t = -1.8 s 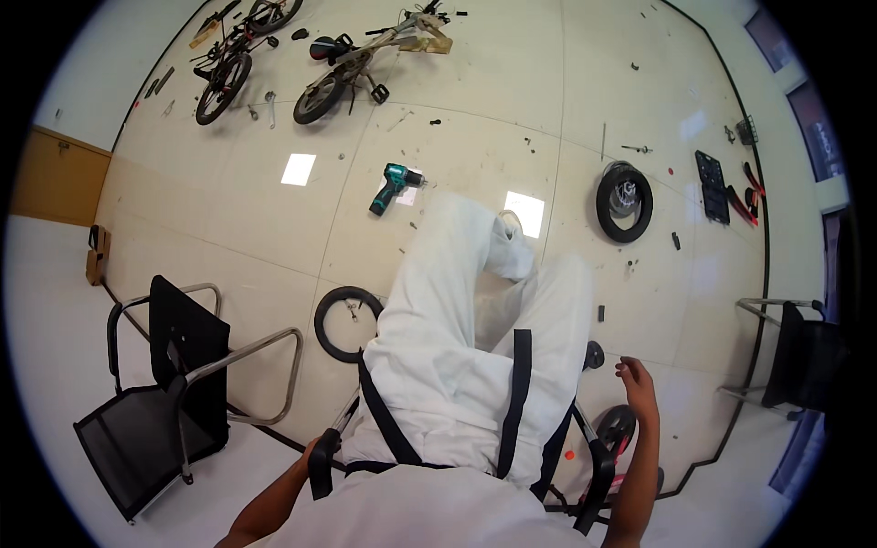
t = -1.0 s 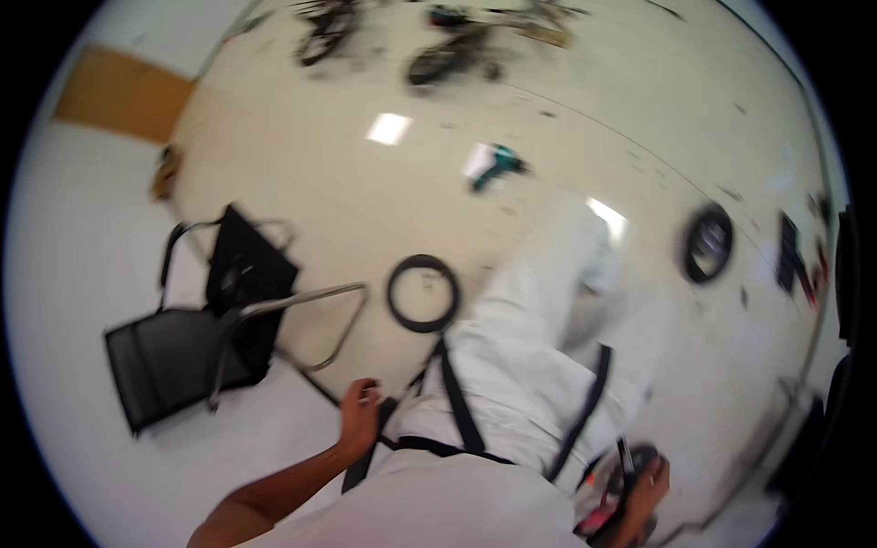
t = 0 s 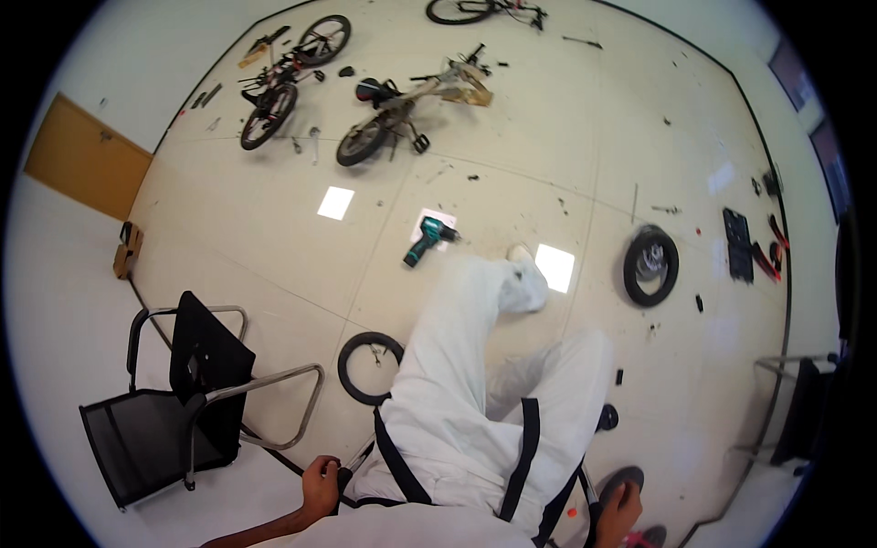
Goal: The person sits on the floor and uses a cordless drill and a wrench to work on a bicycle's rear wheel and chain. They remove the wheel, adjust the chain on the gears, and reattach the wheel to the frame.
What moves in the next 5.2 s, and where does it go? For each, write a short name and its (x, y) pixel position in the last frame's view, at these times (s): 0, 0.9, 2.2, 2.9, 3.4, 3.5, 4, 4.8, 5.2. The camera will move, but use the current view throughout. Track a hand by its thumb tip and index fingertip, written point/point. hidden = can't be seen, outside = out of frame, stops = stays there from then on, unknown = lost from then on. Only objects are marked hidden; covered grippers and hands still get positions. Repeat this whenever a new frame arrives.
teal cordless drill: (429, 237) (429, 237) (429, 237) (429, 237) (429, 237) (429, 237) (429, 237) (430, 253) (360, 144)
left hand: (333, 464)/(337, 464) (343, 465)/(346, 466) (342, 465)/(345, 465) (343, 466)/(345, 465) (343, 468)/(344, 467) (345, 466)/(346, 464) (393, 314)/(389, 309) (433, 284)/(428, 290) (400, 253)/(403, 264)
right hand: (622, 484)/(628, 478) (625, 489)/(626, 485) (625, 487)/(626, 485) (625, 487)/(627, 483) (625, 487)/(627, 483) (626, 487)/(629, 482) (618, 506)/(624, 504) (669, 454)/(666, 464) (487, 232)/(473, 263)

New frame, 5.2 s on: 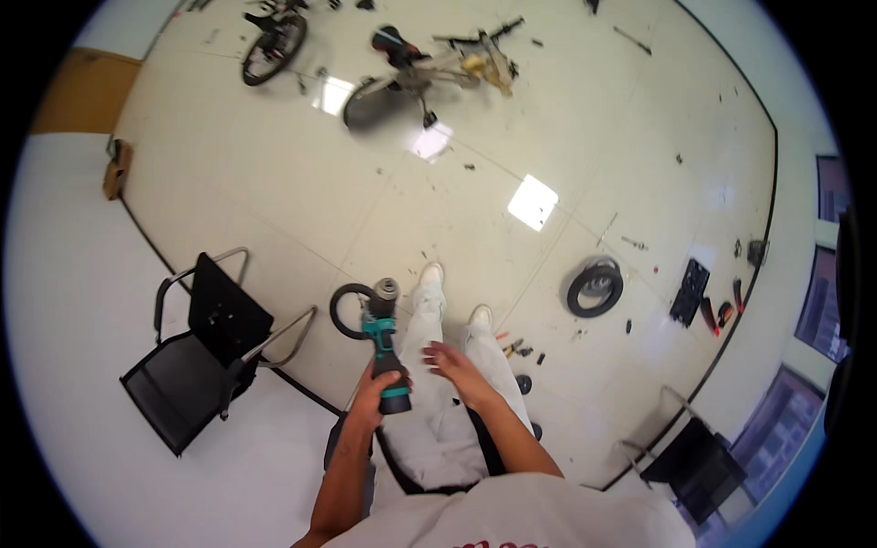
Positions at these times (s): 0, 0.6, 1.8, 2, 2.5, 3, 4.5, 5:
teal cordless drill: (385, 342) (385, 479) (119, 219) (110, 186) (100, 108) (105, 84) (169, 72) (128, 194)
left hand: (398, 372)/(398, 361) (398, 474)/(432, 448) (142, 249)/(167, 229) (130, 213)/(155, 191) (116, 136)/(141, 119) (115, 114)/(135, 101) (171, 51)/(176, 55) (185, 69)/(189, 71)
right hand: (443, 355)/(435, 350) (380, 443)/(382, 433) (142, 221)/(161, 227) (131, 193)/(145, 196) (107, 125)/(124, 127) (107, 98)/(119, 101) (177, 83)/(178, 88) (138, 204)/(136, 203)

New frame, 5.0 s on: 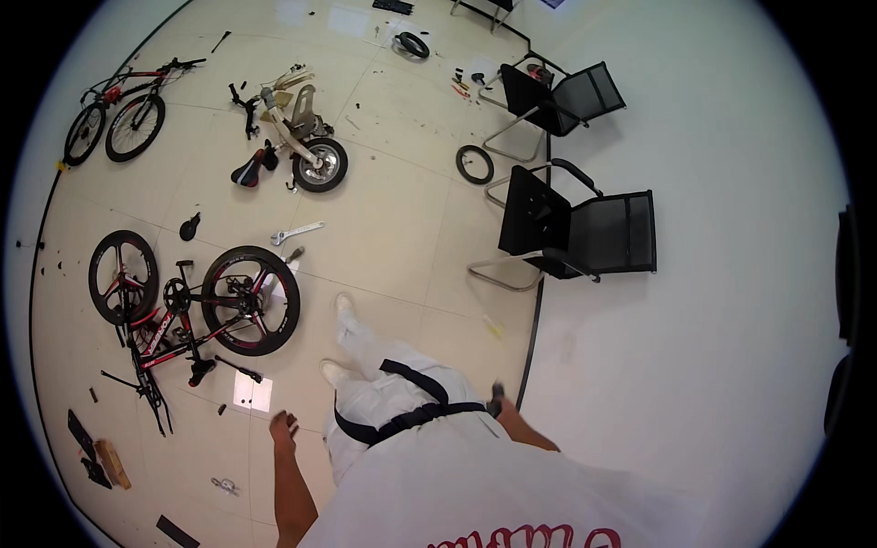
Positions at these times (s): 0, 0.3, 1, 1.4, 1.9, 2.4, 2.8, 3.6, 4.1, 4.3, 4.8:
teal cordless drill: (496, 399) (504, 410) (570, 229) stops
left hand: (284, 415)/(285, 412) (284, 378)/(285, 376) (364, 359)/(360, 363) (473, 310)/(465, 313) (480, 324)/(473, 329) (476, 326)/(471, 330) (478, 320)/(473, 325) (475, 324)/(470, 328) (463, 339)/(458, 342) (447, 360)/(443, 361) (401, 457)/(399, 455)
right hand: (497, 383)/(497, 387) (508, 404)/(507, 405) (566, 227)/(566, 237) (551, 238)/(558, 245) (534, 215)/(548, 224) (534, 220)/(543, 203) (539, 219)/(553, 207) (533, 220)/(543, 206) (532, 220)/(543, 206) (544, 216)/(554, 210) (451, 276)/(452, 264)

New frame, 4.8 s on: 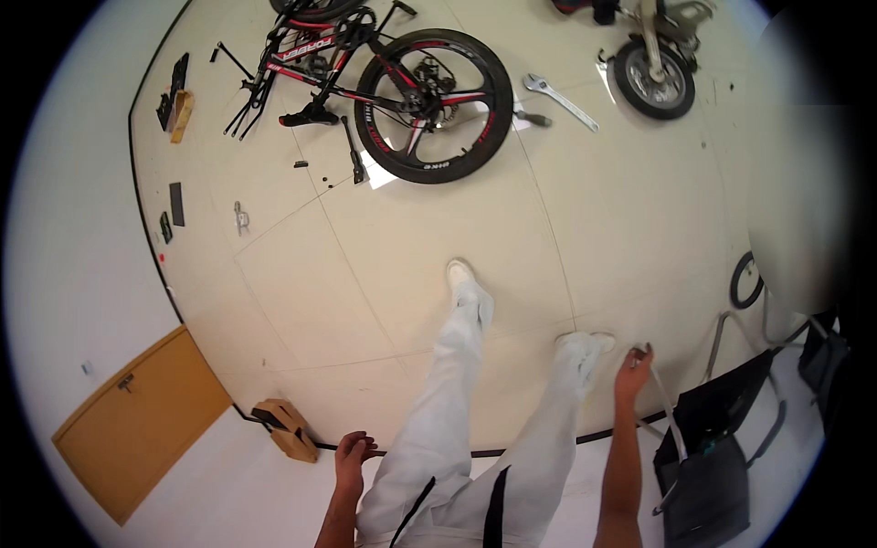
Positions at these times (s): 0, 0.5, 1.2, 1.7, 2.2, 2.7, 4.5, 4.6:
black bicycle kickstand: (352, 151) (352, 151) (357, 152) (330, 162) (363, 154) (381, 155) stops
left hand: (361, 443)/(364, 436) (339, 358)/(345, 356) (365, 172)/(358, 173) (354, 168)/(348, 165) (381, 158)/(383, 147) (402, 158)/(399, 145) (402, 163)/(400, 153) (401, 163)/(400, 154)
right hand: (634, 353)/(649, 343) (581, 220)/(586, 212) (585, 133)/(592, 127) (516, 101)/(522, 90) (415, 173)/(410, 155) (430, 152)/(430, 146) (422, 153)/(424, 145) (422, 152)/(423, 144)

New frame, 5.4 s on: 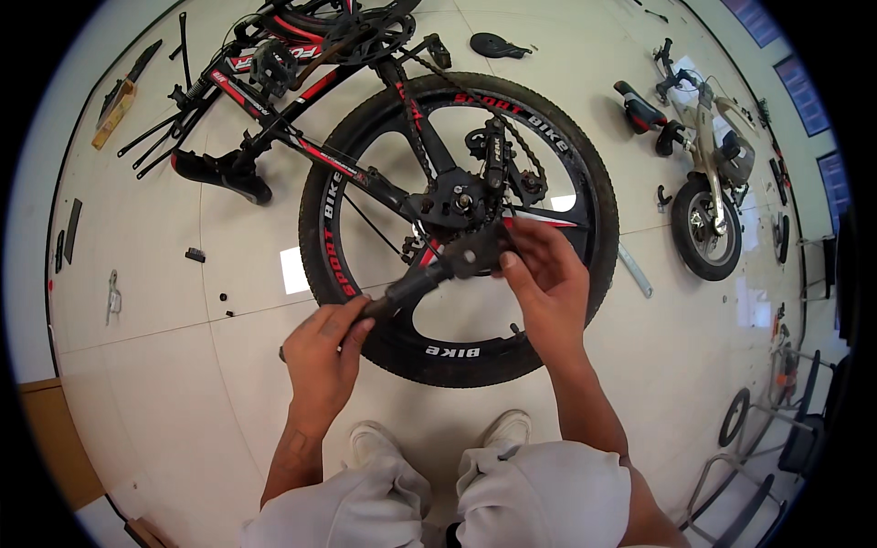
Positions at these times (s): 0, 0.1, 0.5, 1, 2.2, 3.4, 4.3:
black bicycle kickstand: (404, 292) (392, 274) (381, 262) (374, 242) (361, 214) (361, 183) (395, 206)
left hand: (367, 321)/(364, 301) (353, 312)/(350, 291) (347, 296)/(340, 278) (340, 271)/(335, 252) (329, 226)/(331, 206) (348, 182)/(358, 164) (391, 173)/(384, 220)
right hand: (504, 256)/(510, 227) (486, 261)/(504, 221) (471, 286)/(472, 270) (473, 282)/(470, 270) (474, 269)/(480, 226) (457, 271)/(466, 226) (495, 262)/(509, 228)

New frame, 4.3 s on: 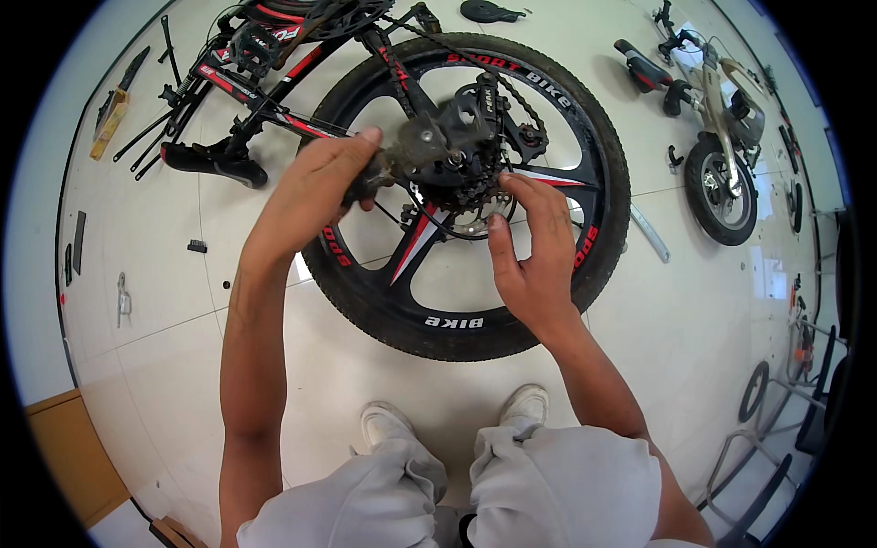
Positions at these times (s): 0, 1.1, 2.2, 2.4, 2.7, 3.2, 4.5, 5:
black bicycle kickstand: (384, 167) (390, 193) (372, 212) (378, 211) (379, 213) (400, 211) hidden hidden
left hand: (375, 133)/(375, 184) (411, 206)/(397, 200) (405, 198)/(399, 197) (407, 205)/(395, 193) (405, 202)/(405, 201) (395, 218)/(427, 203) (331, 283)/(356, 256) (303, 304)/(323, 254)
right hand: (497, 222)/(509, 182) (470, 220)/(469, 177) (456, 242)/(455, 179) (458, 244)/(457, 181) (458, 246)/(455, 185) (422, 313)/(444, 236) (614, 182)/(618, 170) (618, 201)/(621, 181)

